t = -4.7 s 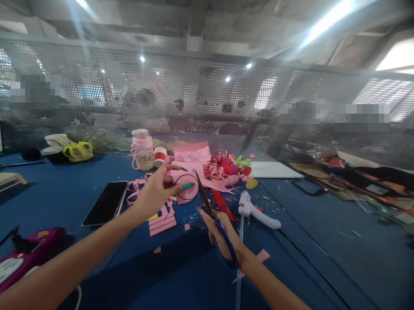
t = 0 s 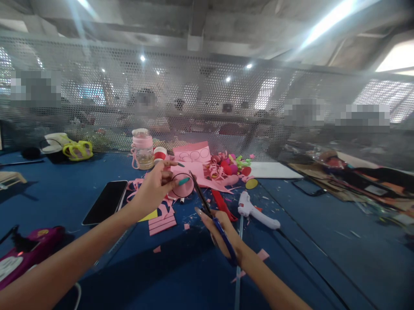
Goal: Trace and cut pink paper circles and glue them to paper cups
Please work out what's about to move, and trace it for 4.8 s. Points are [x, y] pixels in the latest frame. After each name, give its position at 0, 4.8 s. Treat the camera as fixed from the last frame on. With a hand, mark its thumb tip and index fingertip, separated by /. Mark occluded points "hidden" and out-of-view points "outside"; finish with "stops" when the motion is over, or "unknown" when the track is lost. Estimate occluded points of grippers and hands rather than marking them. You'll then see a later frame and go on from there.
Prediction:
pink paper circle with black outline: [182, 185] [193, 184]

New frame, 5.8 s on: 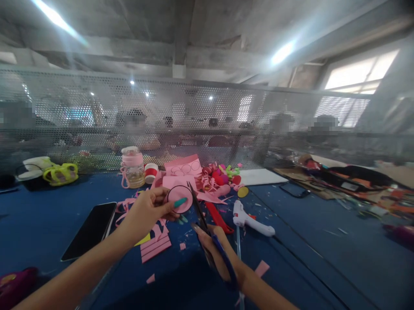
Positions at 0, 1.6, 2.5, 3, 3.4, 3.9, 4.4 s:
left hand: [186, 208]/[176, 202] [182, 203]/[175, 201] [181, 200]/[176, 197] [176, 197]/[175, 192] [177, 201]/[176, 195] stops
right hand: [196, 228]/[194, 229] [194, 227]/[196, 240] [189, 230]/[205, 243] [193, 228]/[202, 243] [192, 229]/[202, 245] [194, 230]/[199, 244] unknown

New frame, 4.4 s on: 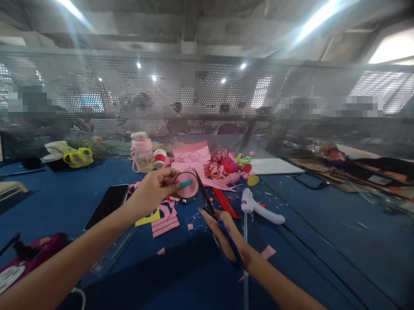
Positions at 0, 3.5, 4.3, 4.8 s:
pink paper circle with black outline: [186, 185] [178, 189] stops
left hand: [189, 185]/[186, 181] [182, 192]/[178, 193] [183, 195]/[182, 195] [182, 192]/[178, 194]

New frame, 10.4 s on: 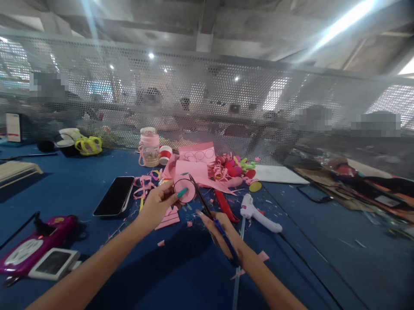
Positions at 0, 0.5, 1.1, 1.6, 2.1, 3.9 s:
left hand: [187, 194]/[185, 186] [185, 194]/[183, 186] [182, 190]/[183, 183] [182, 191]/[182, 182] [183, 189]/[184, 183] [187, 195]/[182, 176]

